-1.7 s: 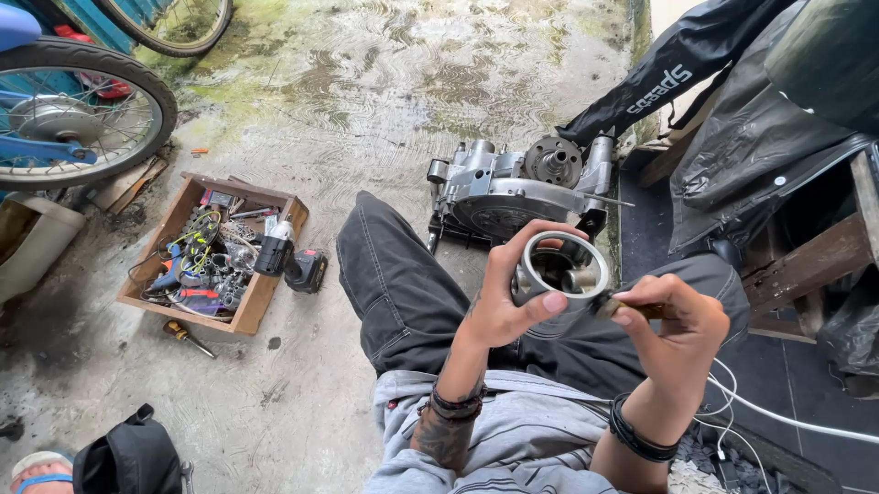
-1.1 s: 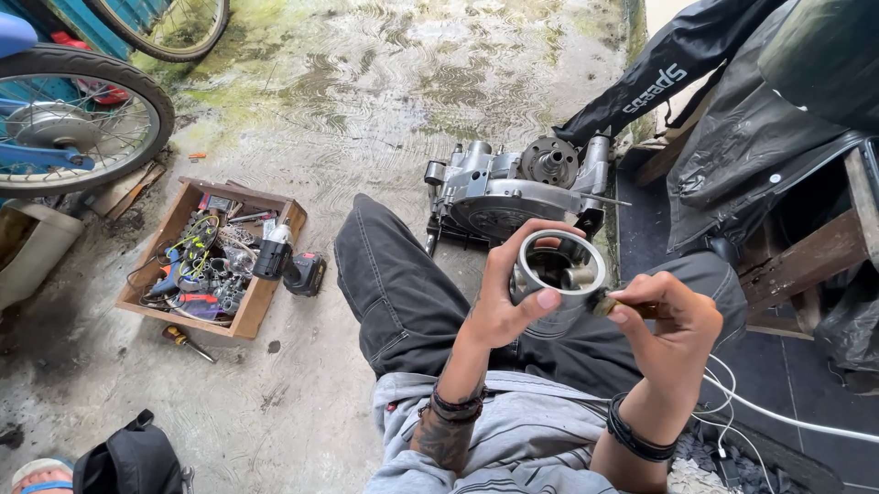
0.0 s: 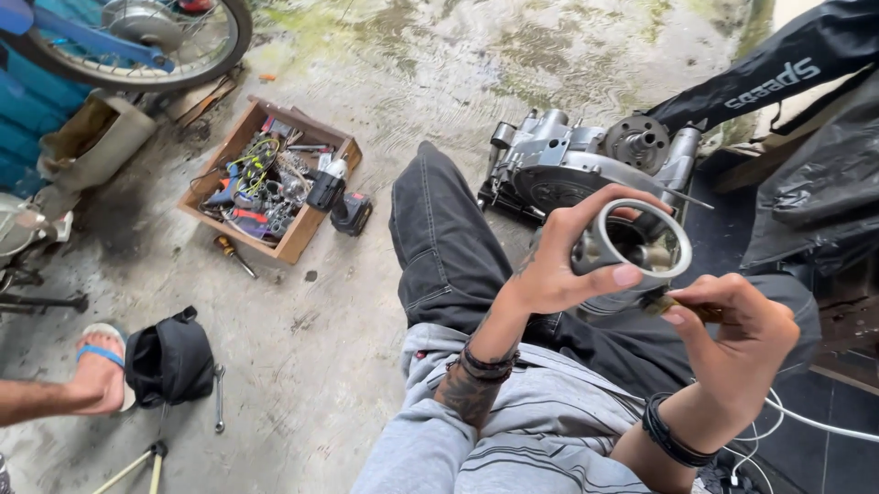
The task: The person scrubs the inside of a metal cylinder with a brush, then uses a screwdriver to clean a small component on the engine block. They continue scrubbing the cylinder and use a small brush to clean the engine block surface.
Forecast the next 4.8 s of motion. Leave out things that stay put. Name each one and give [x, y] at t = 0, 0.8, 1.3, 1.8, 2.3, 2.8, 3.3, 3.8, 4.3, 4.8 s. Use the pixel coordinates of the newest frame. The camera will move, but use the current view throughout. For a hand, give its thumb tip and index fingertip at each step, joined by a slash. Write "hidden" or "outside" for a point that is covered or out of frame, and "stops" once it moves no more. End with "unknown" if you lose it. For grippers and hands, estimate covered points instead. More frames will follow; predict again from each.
metal cylinder (piston): [629, 254] [629, 252] [628, 251] [632, 250] [636, 254] [621, 248] [644, 252] [649, 256] [635, 248] [630, 248]
yellow-handled brush: [677, 306] [659, 311] [665, 307] [678, 302] [687, 304] [659, 311] [673, 322] [709, 299] [700, 287] [667, 308]
left hand: [641, 269]/[660, 209] [634, 262]/[658, 207] [627, 265]/[657, 201] [630, 262]/[661, 197] [637, 272]/[666, 207] [622, 267]/[659, 199] [631, 281]/[674, 188] [640, 270]/[685, 206] [628, 249]/[665, 201] [625, 266]/[657, 199]
right hand: [666, 303]/[679, 298] [654, 309]/[666, 309] [651, 300]/[662, 302] [660, 292]/[662, 294] [659, 329]/[677, 266] [595, 308]/[636, 236] [626, 308]/[668, 243] [650, 362]/[682, 222] [690, 321]/[684, 220] [615, 313]/[646, 235]

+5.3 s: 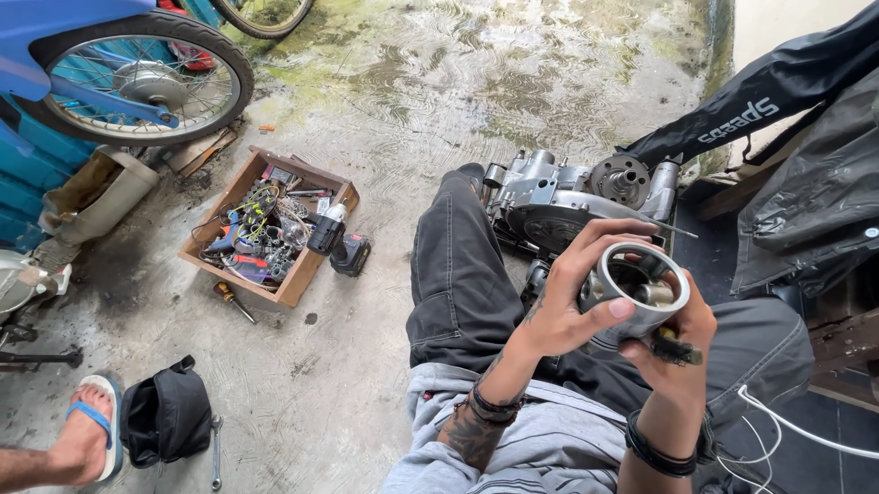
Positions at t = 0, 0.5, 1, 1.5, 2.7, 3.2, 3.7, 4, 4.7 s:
metal cylinder (piston): [632, 290] [632, 292] [622, 294] [616, 293] [586, 273] [585, 274] [590, 276] [602, 277] [612, 286]
yellow-handled brush: [670, 346] [671, 346] [661, 347] [663, 341] [673, 318] [669, 311] [669, 297] [646, 306] [651, 309]
left hand: [631, 309]/[653, 244] [633, 308]/[654, 243] [616, 306]/[636, 252] [608, 305]/[631, 251] [573, 269]/[606, 237] [572, 270]/[605, 238] [577, 272]/[610, 234] [588, 279]/[618, 240] [600, 292]/[629, 243]
right hand: [625, 342]/[646, 269] [624, 344]/[648, 266] [620, 348]/[638, 269] [630, 371]/[645, 264] [707, 289]/[712, 270] [675, 293]/[688, 265] [680, 280]/[667, 254] [625, 320]/[628, 260] [626, 329]/[637, 270]

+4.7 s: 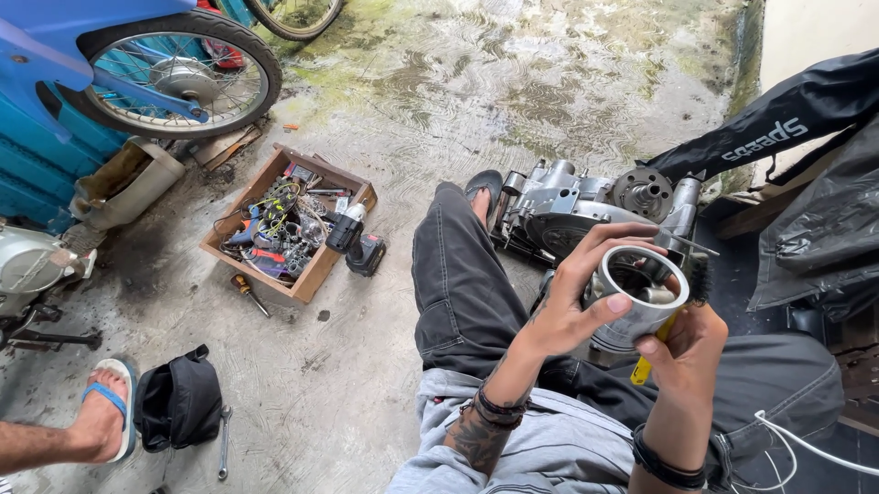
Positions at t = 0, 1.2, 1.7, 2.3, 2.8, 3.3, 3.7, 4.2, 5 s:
metal cylinder (piston): [635, 295] [640, 294] [678, 300] [681, 295] [647, 286] [607, 280] [607, 284] [612, 291] [606, 292]
yellow-handled brush: [672, 321] [675, 317] [747, 298] [753, 296] [696, 305] [666, 316] [661, 323] [673, 318] [666, 321]
left hand: [626, 298]/[655, 252] [634, 307]/[650, 233] [381, 224]/[326, 231] [345, 302]/[346, 305] [673, 326]/[681, 234] [617, 287]/[625, 233] [624, 295]/[629, 240] [609, 296]/[635, 248] [603, 285]/[629, 250]
right hand: [645, 339]/[658, 281] [627, 324]/[654, 276] [675, 342]/[690, 284] [674, 334]/[693, 292] [654, 338]/[691, 250] [653, 312]/[661, 309] [641, 329]/[653, 329] [660, 318]/[672, 315] [650, 319]/[659, 320]

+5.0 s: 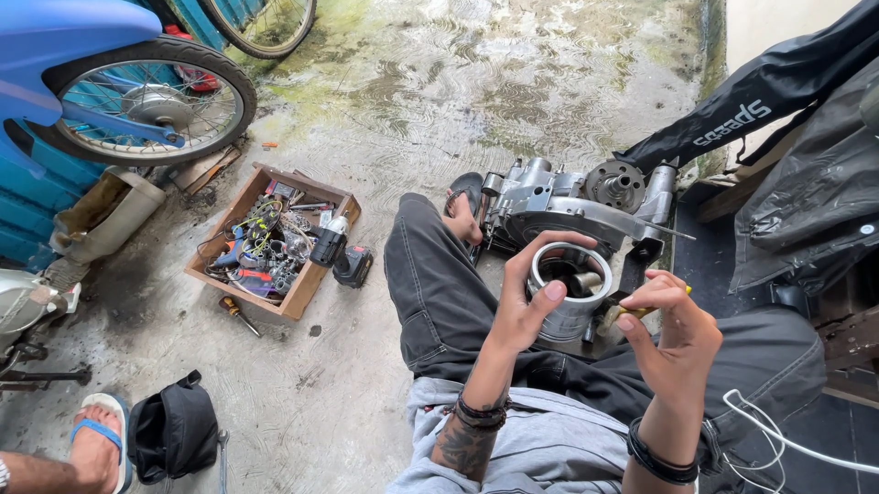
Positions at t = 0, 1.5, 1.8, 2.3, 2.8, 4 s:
metal cylinder (piston): [569, 288] [563, 289] [565, 288] [564, 289] [561, 288] [599, 296]
yellow-handled brush: [636, 312] [624, 305] [625, 308] [626, 306] [621, 313] [649, 300]
left hand: [563, 283]/[590, 245] [559, 285]/[587, 247] [561, 281]/[588, 246] [560, 282]/[586, 244] [556, 281]/[585, 244] [544, 278]/[557, 214]
right hand: [621, 311]/[629, 310] [620, 310]/[631, 308] [620, 313]/[629, 308] [621, 311]/[625, 305] [610, 318]/[618, 314] [582, 324]/[642, 249]

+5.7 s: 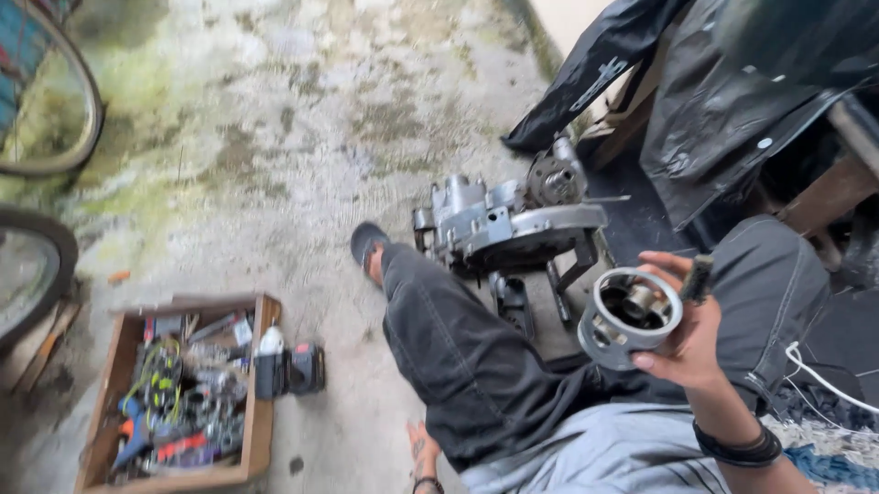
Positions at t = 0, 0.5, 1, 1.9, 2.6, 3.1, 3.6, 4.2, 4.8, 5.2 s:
metal cylinder (piston): [630, 317] [635, 335] [640, 333] [647, 328] [551, 379] [583, 376] [561, 398] [570, 411] [597, 401] [628, 398]
yellow-handled brush: [691, 285] [689, 307] [706, 303] [709, 311] [675, 180] [606, 258] [505, 202] [595, 290] [604, 316] [630, 322]
screwdriver with brown and yellow handle: hidden hidden hidden [618, 284] [515, 327] [572, 325] [537, 346] [534, 360] [578, 341] [598, 347]
right hand: [639, 359]/[654, 263] [647, 380]/[653, 277] [650, 374]/[660, 280] [646, 360]/[644, 286] [679, 167]/[654, 170] [595, 252]/[590, 248] [491, 195]/[496, 195] [576, 275]/[564, 279] [653, 375]/[624, 346] [688, 457]/[614, 354]

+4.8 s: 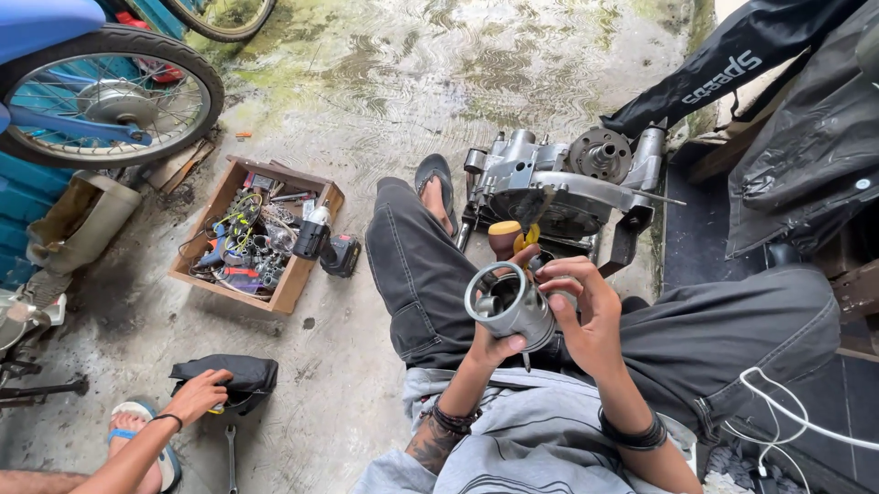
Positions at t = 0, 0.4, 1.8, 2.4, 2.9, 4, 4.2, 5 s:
metal cylinder (piston): [508, 306] [526, 305] [567, 331] [634, 324] [660, 327] [652, 329] [619, 316] [590, 355]
yellow-handled brush: [533, 228] [547, 234] [491, 248] [469, 228] [482, 137] [510, 145] stops
screwdriver with brown and yellow handle: [504, 242] [512, 246] [520, 268] [610, 251] [647, 250] [635, 251] [588, 235] [543, 269]
left hand: [534, 321]/[514, 250] [548, 327]/[516, 251] [492, 269]/[474, 228] [471, 228]/[481, 222] [490, 144]/[489, 137] [512, 168]/[492, 154] [549, 229]/[549, 175] [538, 275]/[556, 222]
right hand: [552, 291]/[546, 266] [542, 359]/[536, 270] [602, 326]/[564, 298] [674, 334]/[608, 296] [702, 338]/[630, 299] [690, 348]/[625, 300] [652, 329]/[613, 286] [640, 382]/[572, 325]

